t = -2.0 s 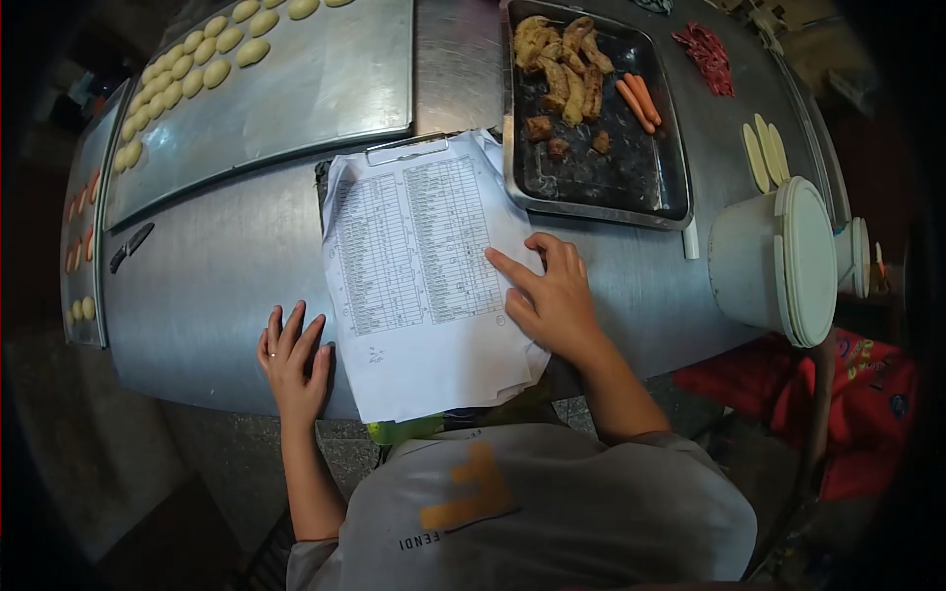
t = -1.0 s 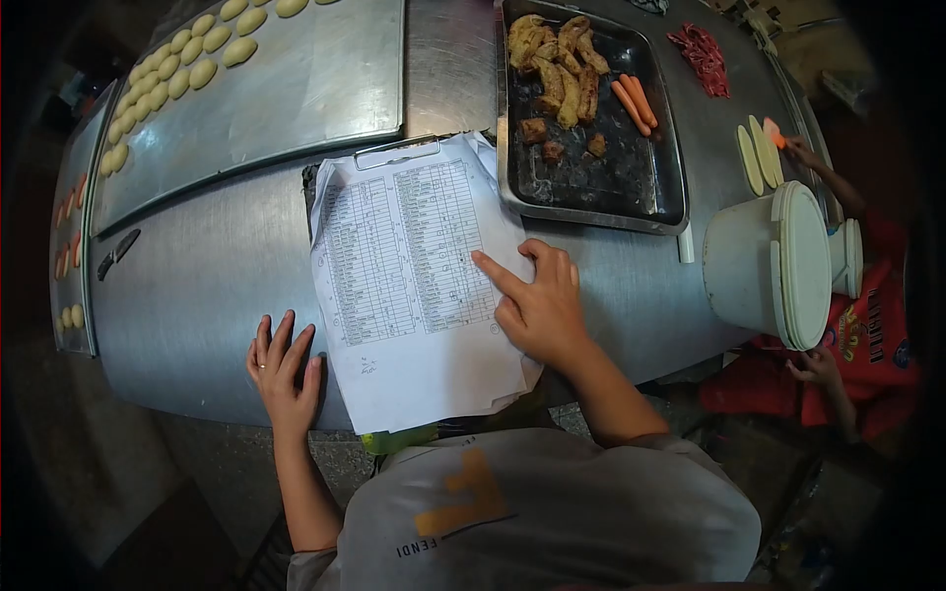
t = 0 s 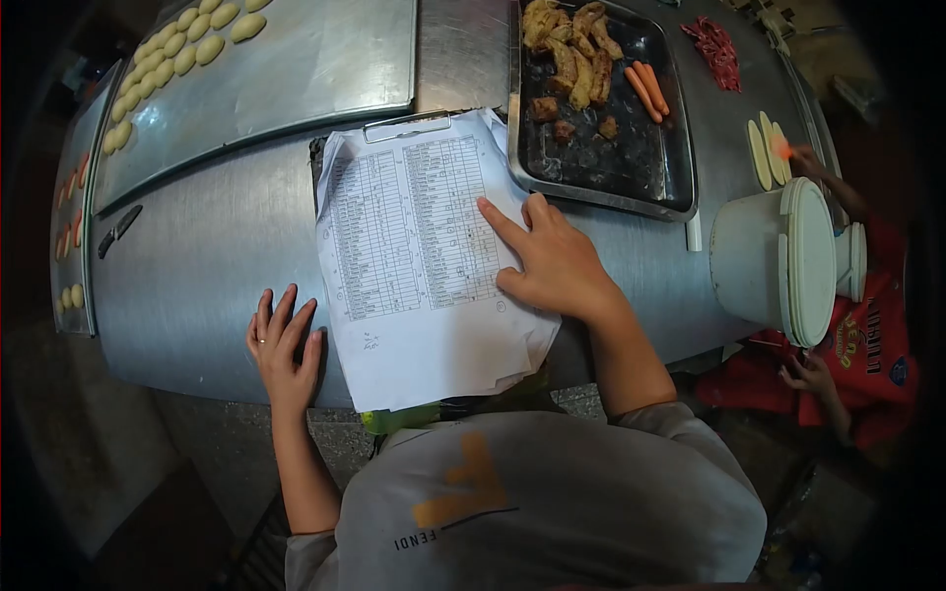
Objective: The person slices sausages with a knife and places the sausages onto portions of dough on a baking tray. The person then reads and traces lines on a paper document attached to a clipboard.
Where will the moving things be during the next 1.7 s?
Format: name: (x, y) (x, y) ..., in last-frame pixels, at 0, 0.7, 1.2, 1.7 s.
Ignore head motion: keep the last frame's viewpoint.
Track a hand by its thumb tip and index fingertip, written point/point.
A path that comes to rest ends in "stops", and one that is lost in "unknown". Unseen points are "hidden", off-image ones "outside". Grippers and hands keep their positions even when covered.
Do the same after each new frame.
right hand: (513, 273)/(493, 208) (530, 270)/(499, 226) (529, 290)/(508, 257) (518, 292)/(505, 253)

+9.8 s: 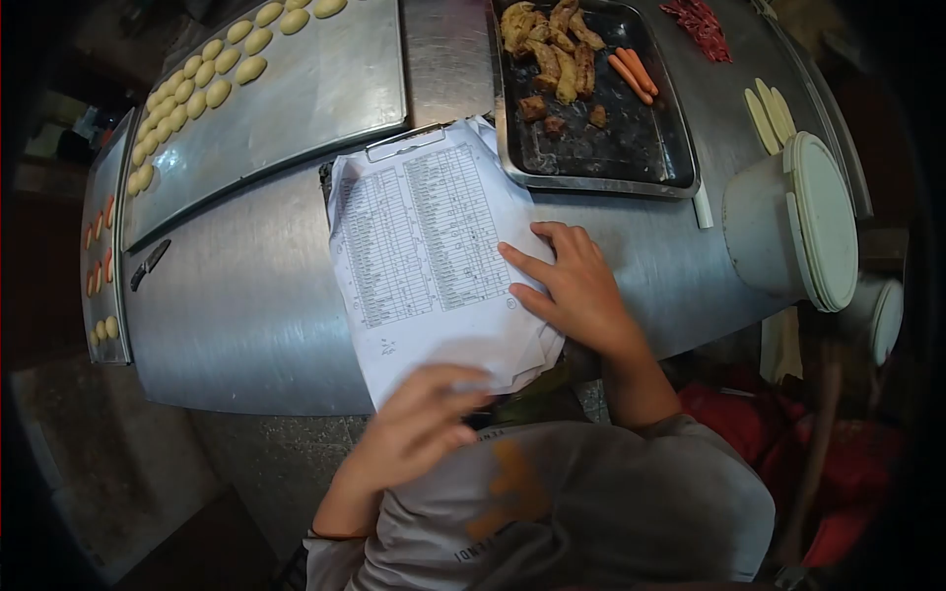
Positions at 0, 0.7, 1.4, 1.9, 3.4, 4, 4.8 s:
left hand: (472, 431)/(489, 399) (315, 347)/(294, 330) unknown

